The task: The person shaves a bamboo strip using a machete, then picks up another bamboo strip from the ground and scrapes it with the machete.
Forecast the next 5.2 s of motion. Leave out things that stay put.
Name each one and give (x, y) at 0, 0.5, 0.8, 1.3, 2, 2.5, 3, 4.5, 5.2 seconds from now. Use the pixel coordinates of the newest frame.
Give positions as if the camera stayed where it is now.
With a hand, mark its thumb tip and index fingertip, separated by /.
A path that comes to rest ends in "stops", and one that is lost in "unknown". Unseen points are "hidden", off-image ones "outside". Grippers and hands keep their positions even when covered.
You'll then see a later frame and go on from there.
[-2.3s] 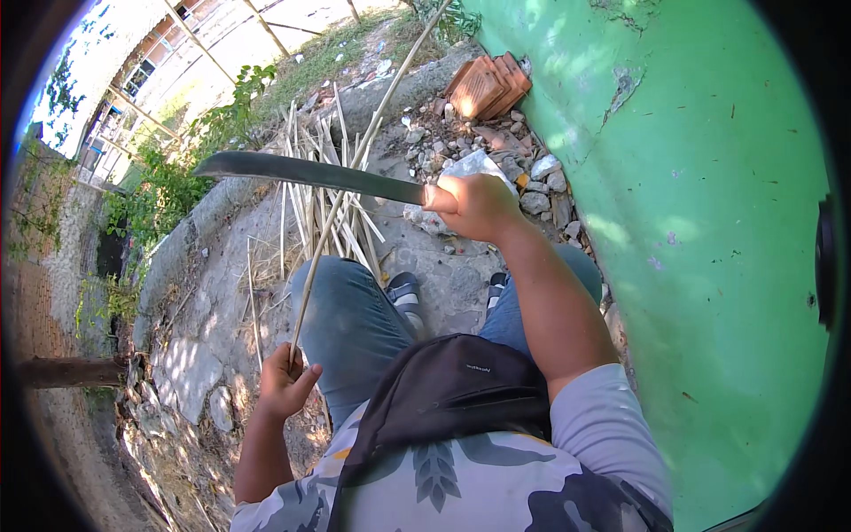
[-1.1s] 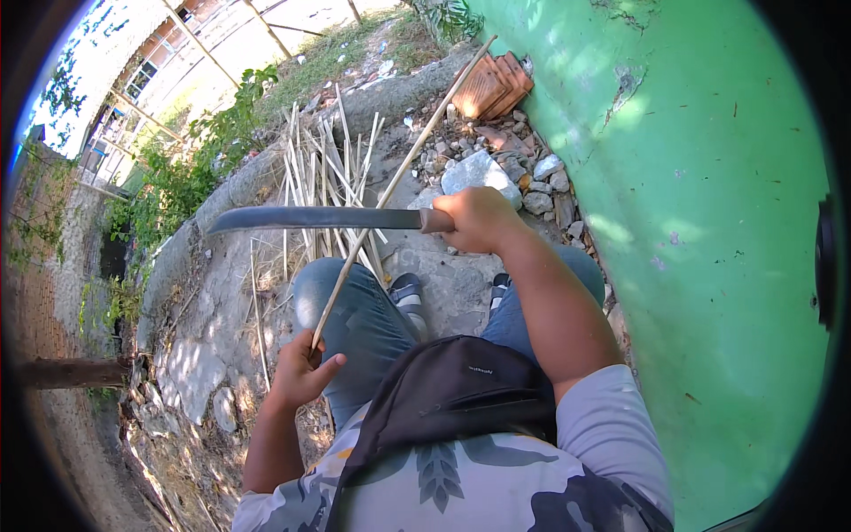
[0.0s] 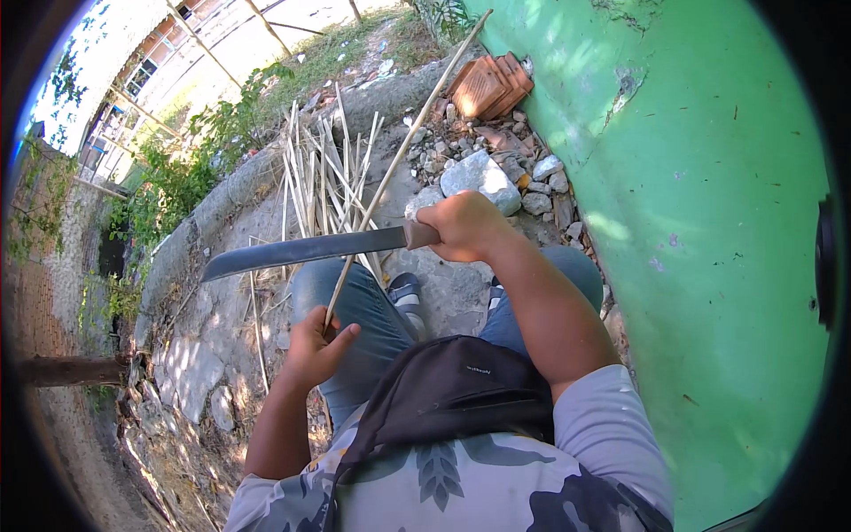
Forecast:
machete with wooden handle: (339, 245) (327, 261) (375, 129) (376, 128) (331, 195) (368, 133) (360, 151) (356, 145) (319, 222)
long pale bamboo strip: (395, 165) (365, 152) (390, 160) (386, 161) (399, 159) (395, 162) (392, 171) (393, 166) (391, 160)
right hand: (429, 238)/(437, 225) (422, 247)/(422, 233) (442, 204)/(450, 200) (445, 200)/(456, 194) (422, 227)/(431, 217) (439, 205)/(445, 194) (437, 217)/(442, 209) (436, 213)/(440, 206) (416, 236)/(416, 227)

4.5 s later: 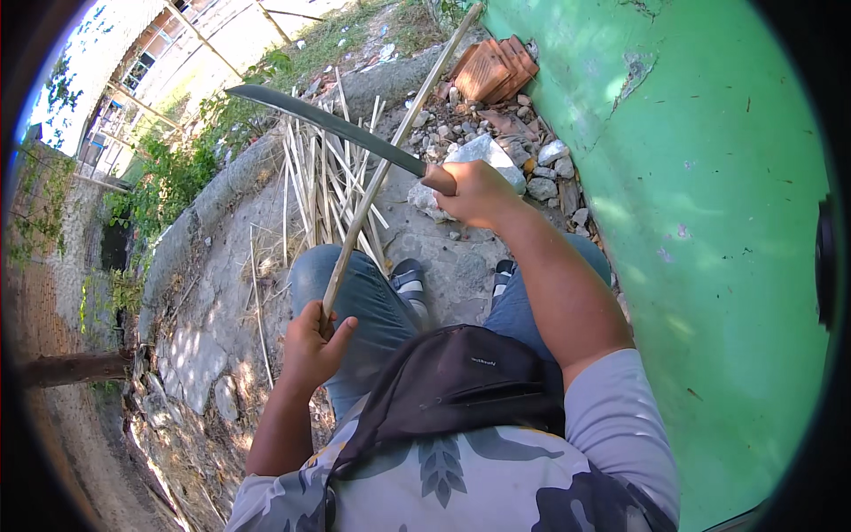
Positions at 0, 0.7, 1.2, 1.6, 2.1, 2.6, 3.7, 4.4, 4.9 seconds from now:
machete with wooden handle: (352, 133) (316, 213) (338, 163) (368, 116) (340, 187) (340, 216) (337, 239) (362, 138) (337, 227)
long pale bamboo strip: (391, 153) (389, 147) (390, 159) (387, 153) (380, 148) (406, 161) (405, 152) (369, 141) (378, 148)
left hand: (352, 322)/(331, 324) (353, 305)/(331, 309) (346, 314)/(326, 319) (337, 320)/(321, 324) (348, 315)/(332, 316) (357, 316)/(335, 315) stops
right hand: (436, 201)/(440, 194) (416, 225)/(416, 215) (420, 202)/(430, 198) (432, 188)/(443, 183) (438, 219)/(442, 209) (436, 228)/(440, 218) (434, 226)/(436, 215) (441, 205)/(446, 195) (437, 224)/(438, 212)

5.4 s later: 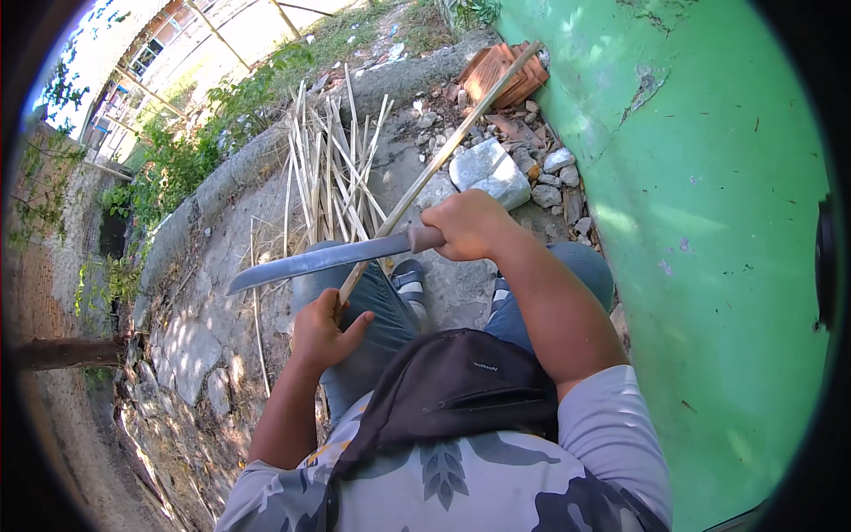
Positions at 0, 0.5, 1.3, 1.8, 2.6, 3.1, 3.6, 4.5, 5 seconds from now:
machete with wooden handle: (346, 254) (353, 201) (336, 211) (329, 207) (396, 103) (406, 103) (377, 128) (351, 224) (340, 246)
long pale bamboo strip: (435, 165) (417, 157) (402, 142) (390, 136) (409, 149) (415, 154) (409, 147) (414, 154) (420, 159)
right hand: (441, 241)/(443, 229) (443, 227)/(448, 217) (414, 238)/(437, 217) (413, 232)/(431, 214) (435, 184)/(453, 179) (444, 176)/(457, 175) (453, 196)/(462, 188) (447, 231)/(447, 219) (436, 242)/(435, 231)

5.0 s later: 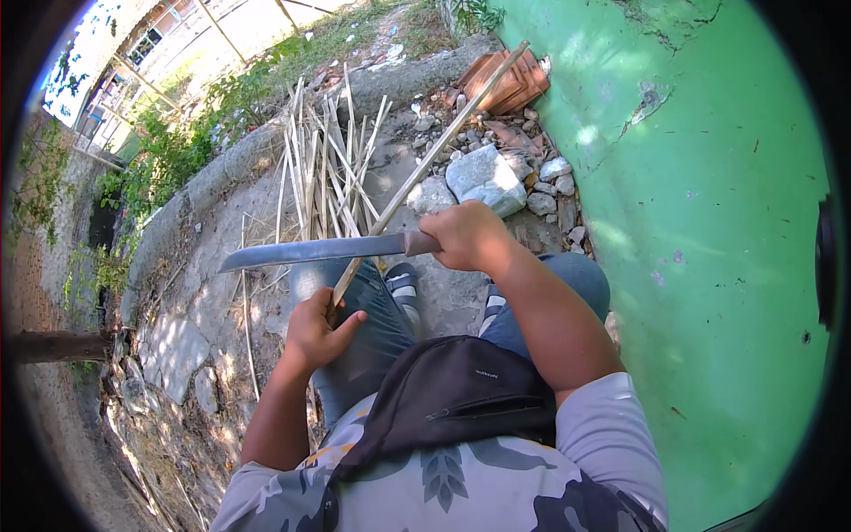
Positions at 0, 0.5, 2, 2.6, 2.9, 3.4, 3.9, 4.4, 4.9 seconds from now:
machete with wooden handle: (339, 247) (344, 222) (346, 199) (344, 211) (341, 218) (356, 190) (363, 173) (388, 134) (396, 121)
long pale bamboo strip: (424, 164) (422, 166) (410, 164) (413, 168) (412, 169) (410, 168) (404, 166) (409, 158) (411, 160)
right hand: (436, 248)/(436, 236) (439, 240)/(440, 230) (438, 233)/(438, 222) (440, 234)/(443, 227) (436, 238)/(436, 227) (451, 226)/(451, 215) (451, 221)/(452, 210) (461, 194)/(467, 186) (469, 188)/(471, 176)

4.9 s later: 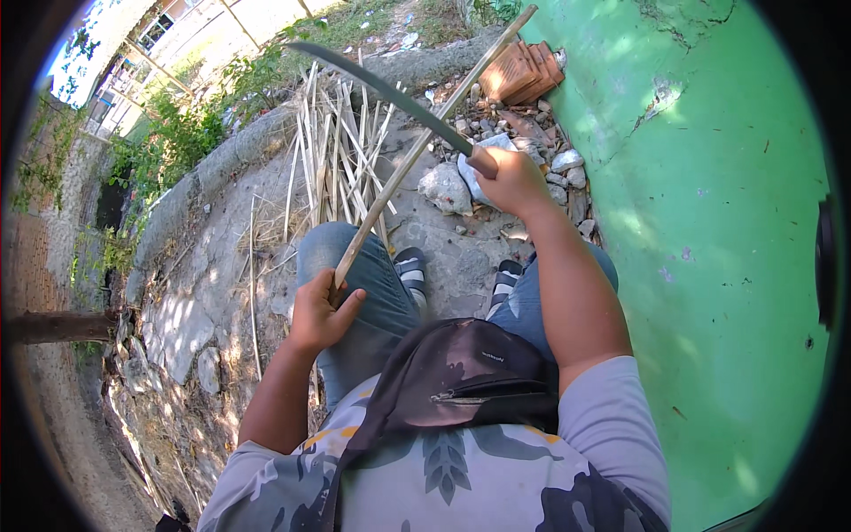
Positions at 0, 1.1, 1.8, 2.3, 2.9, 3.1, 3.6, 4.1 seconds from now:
machete with wooden handle: (406, 105) (425, 111) (448, 81) (502, 64) (553, 80) (579, 78) (532, 76) (543, 79)
long pale bamboo strip: (420, 144) (401, 182) (412, 151) (434, 158) (312, 143) (251, 200) hidden hidden
left hand: (364, 294)/(341, 291) (313, 336)/(294, 342) (316, 310)/(314, 322) (320, 311)/(316, 321) (278, 313)/(288, 328) (259, 321)/(268, 333) (262, 313)/(258, 317) (338, 301)/(320, 296)
right hand: (476, 173)/(479, 161) (483, 178)/(485, 172) (498, 162)/(507, 157) (511, 153)/(517, 146) (540, 146)/(547, 151) (544, 140)/(550, 153) (524, 151)/(533, 160) (532, 154)/(540, 163)

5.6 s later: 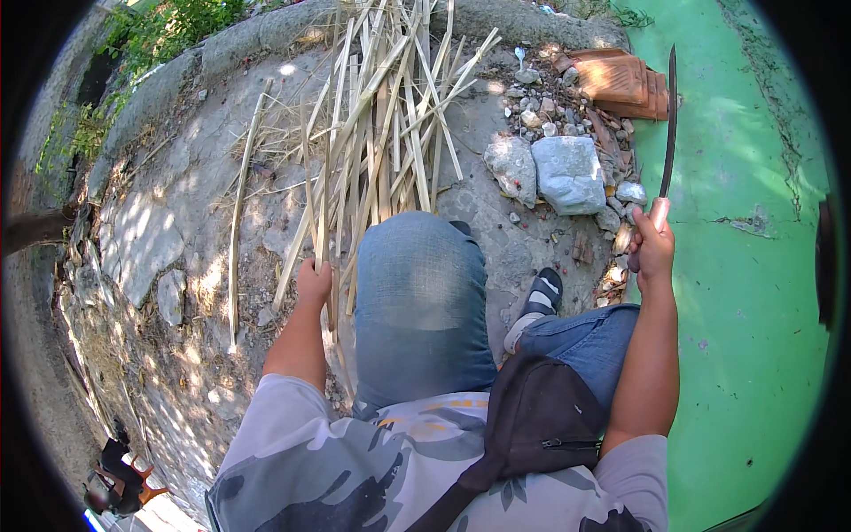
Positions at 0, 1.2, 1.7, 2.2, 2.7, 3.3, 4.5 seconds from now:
machete with wooden handle: hidden (664, 138) (658, 141) (652, 132) (656, 115) (667, 123) (505, 145)
long greenish bamboo strip: (324, 253) (329, 255) (316, 261) (342, 258) (298, 213) (179, 222) (579, 153)
left hand: (326, 262)/(317, 264) (337, 319)/(325, 309) (319, 291)/(311, 288) (341, 297)/(342, 300) (270, 332)/(266, 340) (220, 376)/(228, 381) (454, 268)/(432, 273)

